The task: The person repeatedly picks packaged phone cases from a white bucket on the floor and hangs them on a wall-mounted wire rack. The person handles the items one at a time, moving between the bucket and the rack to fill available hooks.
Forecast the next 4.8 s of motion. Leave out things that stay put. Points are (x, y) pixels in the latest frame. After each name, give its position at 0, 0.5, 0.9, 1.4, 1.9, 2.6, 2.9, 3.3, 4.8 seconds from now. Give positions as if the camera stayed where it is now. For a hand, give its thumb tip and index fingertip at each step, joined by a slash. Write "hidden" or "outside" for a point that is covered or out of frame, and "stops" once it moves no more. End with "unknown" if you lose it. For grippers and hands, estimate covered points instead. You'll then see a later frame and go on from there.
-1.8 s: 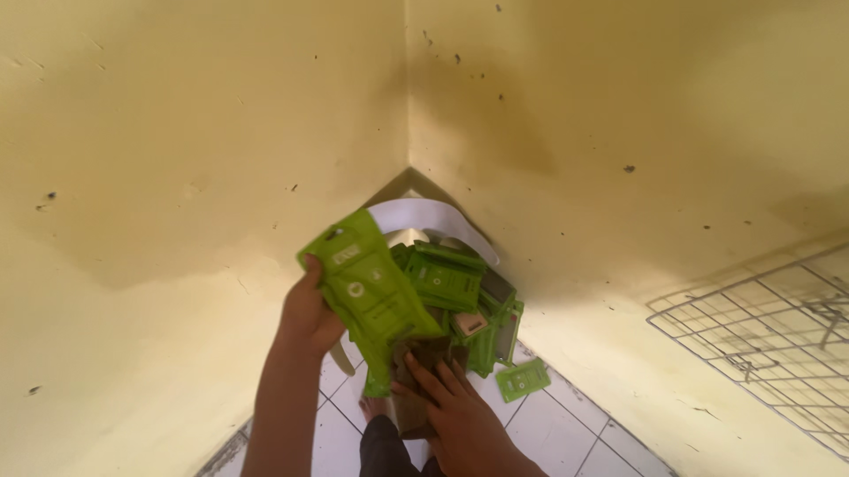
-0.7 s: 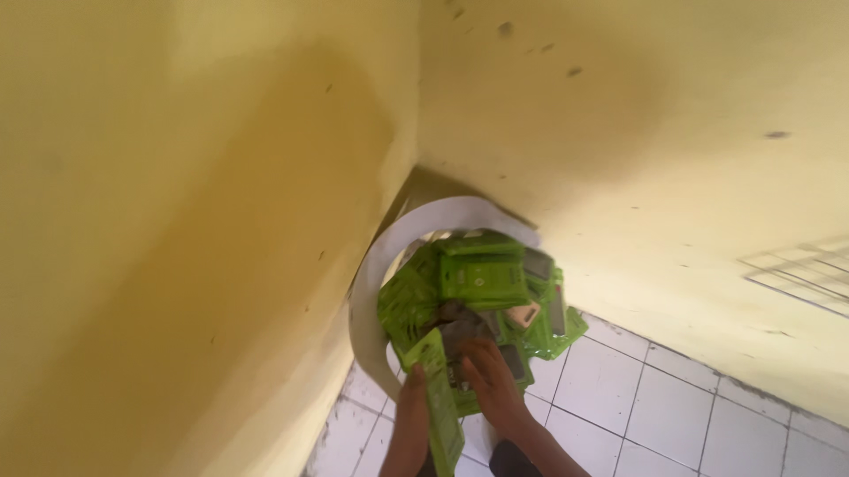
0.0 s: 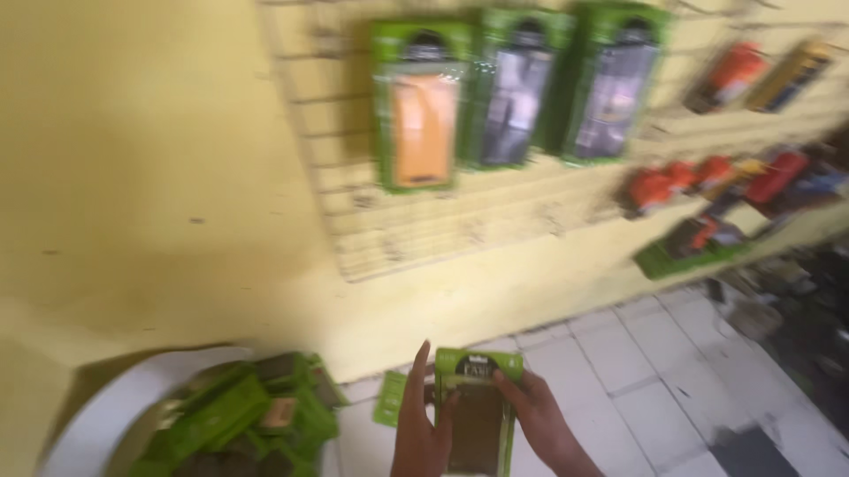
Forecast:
dark gray phone case in green package: (476, 417) (684, 271) (752, 137) (706, 74) (687, 56) (673, 47) (675, 46) (677, 56) hidden
left hand: (456, 390)/(427, 342) (669, 253)/(674, 203) (743, 114)/(767, 63) (712, 8)/(716, 9) outside outside outside (718, 58)/(718, 35) outside
right hand: (497, 373)/(484, 371) (705, 258)/(748, 200) (757, 136)/(778, 93) (721, 59)/(742, 15) (701, 45)/(723, 0) (686, 45)/outside (693, 45)/outside (709, 97)/(728, 62) (303, 441)/(295, 426)

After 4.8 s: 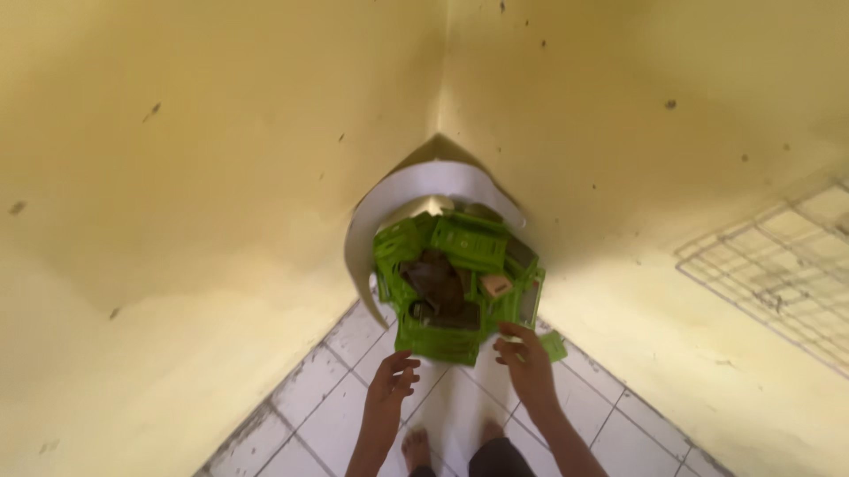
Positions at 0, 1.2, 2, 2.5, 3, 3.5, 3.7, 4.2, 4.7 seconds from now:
blue phone case in green package: hidden hidden (414, 247) (429, 245) (456, 146) (483, 160) (458, 168) (443, 212) (433, 168)
brown cleaning cloth: (434, 281) (434, 281) (460, 257) (445, 186) (461, 188) (518, 162) (466, 162) (440, 116) (413, 168)
left hand: (409, 372)/(409, 355) (409, 244)/(405, 237) (403, 245)/(399, 238) (419, 226)/(416, 220) (415, 122)/(457, 126) (467, 125)/(461, 106) (450, 146)/(479, 152) (426, 164)/(460, 168) (405, 136)/(444, 141)
right hand: (500, 344)/(503, 326) (456, 206)/(454, 196) (457, 253)/(471, 242) (439, 204)/(453, 179) (456, 222)/(452, 178) (518, 166)/(504, 174) (457, 192)/(478, 173) (443, 148)/(452, 120) (409, 205)/(410, 174)

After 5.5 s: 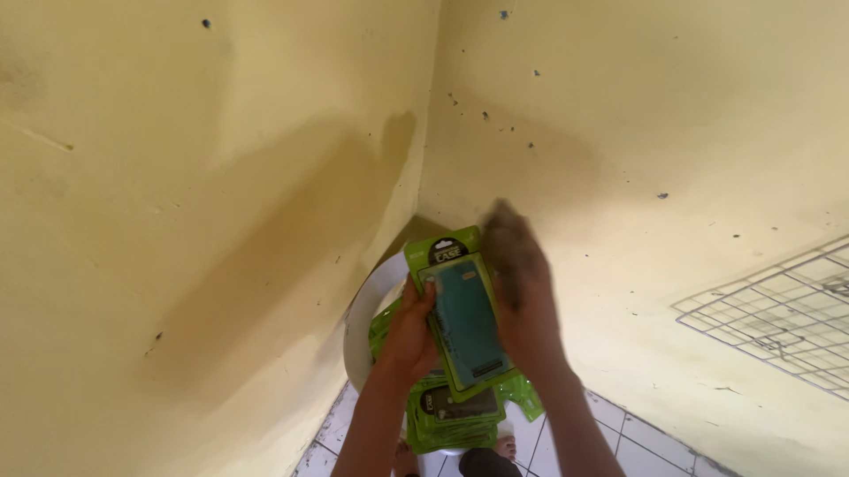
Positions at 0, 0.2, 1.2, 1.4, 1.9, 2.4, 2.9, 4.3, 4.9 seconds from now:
blue phone case in green package: (460, 313) (439, 292) (379, 418) (388, 418) (486, 440) outside outside outside outside
brown cleaning cloth: (504, 245) (433, 291) (432, 344) (435, 354) (415, 334) stops
left hand: (429, 285)/(434, 262) (408, 277)/(428, 264) (353, 389)/(360, 382) (362, 386)/(370, 379) (478, 399)/(492, 396) outside outside outside outside
right hand: (502, 280)/(501, 247) (433, 340)/(420, 295) (425, 373)/(440, 340) (432, 378)/(439, 349) (532, 428)/(525, 421) outside outside outside outside

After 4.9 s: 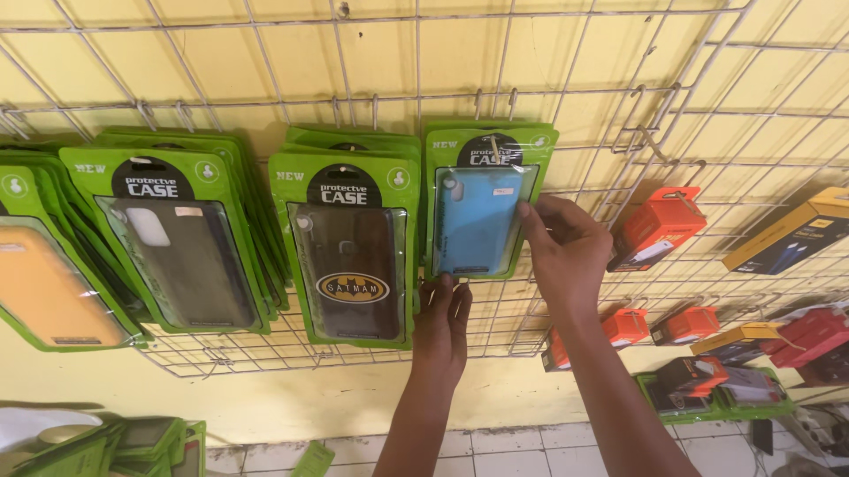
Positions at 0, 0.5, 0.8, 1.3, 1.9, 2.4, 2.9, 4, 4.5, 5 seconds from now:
left hand: (444, 283)/(440, 289) (414, 386)/(412, 374) outside outside outside outside (21, 468)/(18, 474) outside outside outside
right hand: (523, 209)/(527, 201) (480, 340)/(490, 321) (357, 466)/(360, 446) outside outside outside/(30, 472) outside outside outside outside

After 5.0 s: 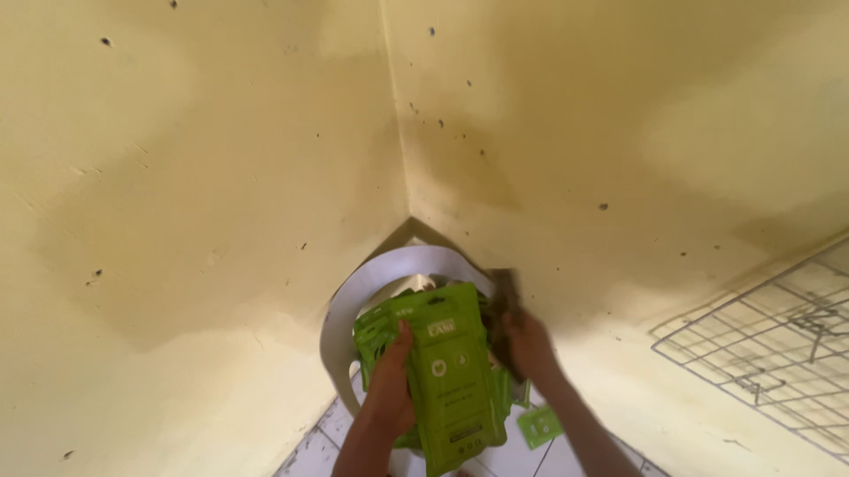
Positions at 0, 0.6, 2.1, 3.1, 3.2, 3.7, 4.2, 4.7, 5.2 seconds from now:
orange phone case in green package: (448, 378) (455, 367) (451, 360) (447, 363) (446, 356) (424, 330) (400, 354) (378, 389) (412, 429)
brown cleaning cloth: (504, 315) (417, 295) (499, 351) (491, 304) (435, 310) (428, 375) (434, 438) (481, 372) (451, 359)
left hand: (403, 327)/(441, 324) (409, 286)/(441, 281) (414, 318)/(398, 314) (416, 339)/(451, 330) (416, 332)/(454, 322) (382, 300)/(430, 283) (356, 320)/(395, 311) (349, 369)/(353, 368) (384, 411)/(384, 413)
right hand: (507, 316)/(502, 308) (437, 328)/(415, 287) (488, 353)/(486, 344) (485, 340)/(484, 306) (444, 356)/(438, 308) (433, 420)/(410, 380) (463, 453)/(446, 419) (481, 364)/(483, 368) (458, 369)/(464, 347)

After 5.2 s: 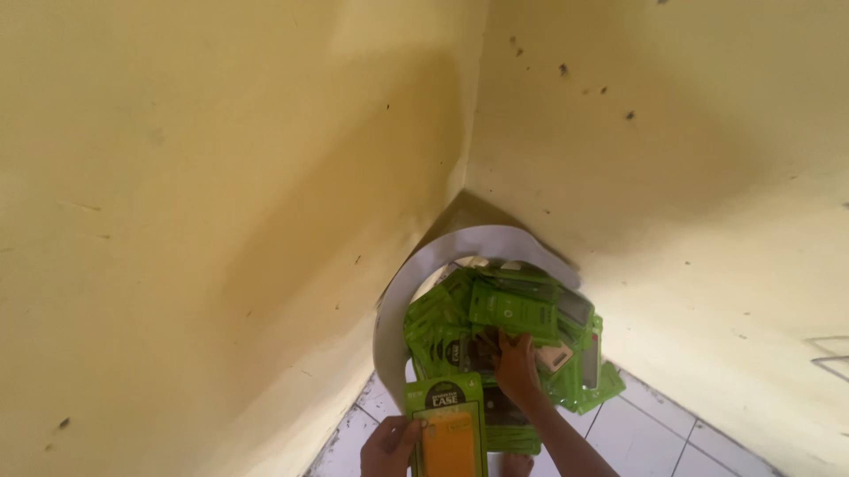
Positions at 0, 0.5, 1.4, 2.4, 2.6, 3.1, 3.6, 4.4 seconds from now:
orange phone case in green package: (447, 435) (466, 438) outside hidden hidden hidden hidden hidden
brown cleaning cloth: (488, 350) (498, 370) hidden hidden hidden hidden hidden hidden
left hand: (415, 424)/(416, 422) (437, 413)/(438, 413) outside outside outside outside outside outside
right hand: (497, 359)/(503, 333) (527, 418)/(525, 406) outside unknown

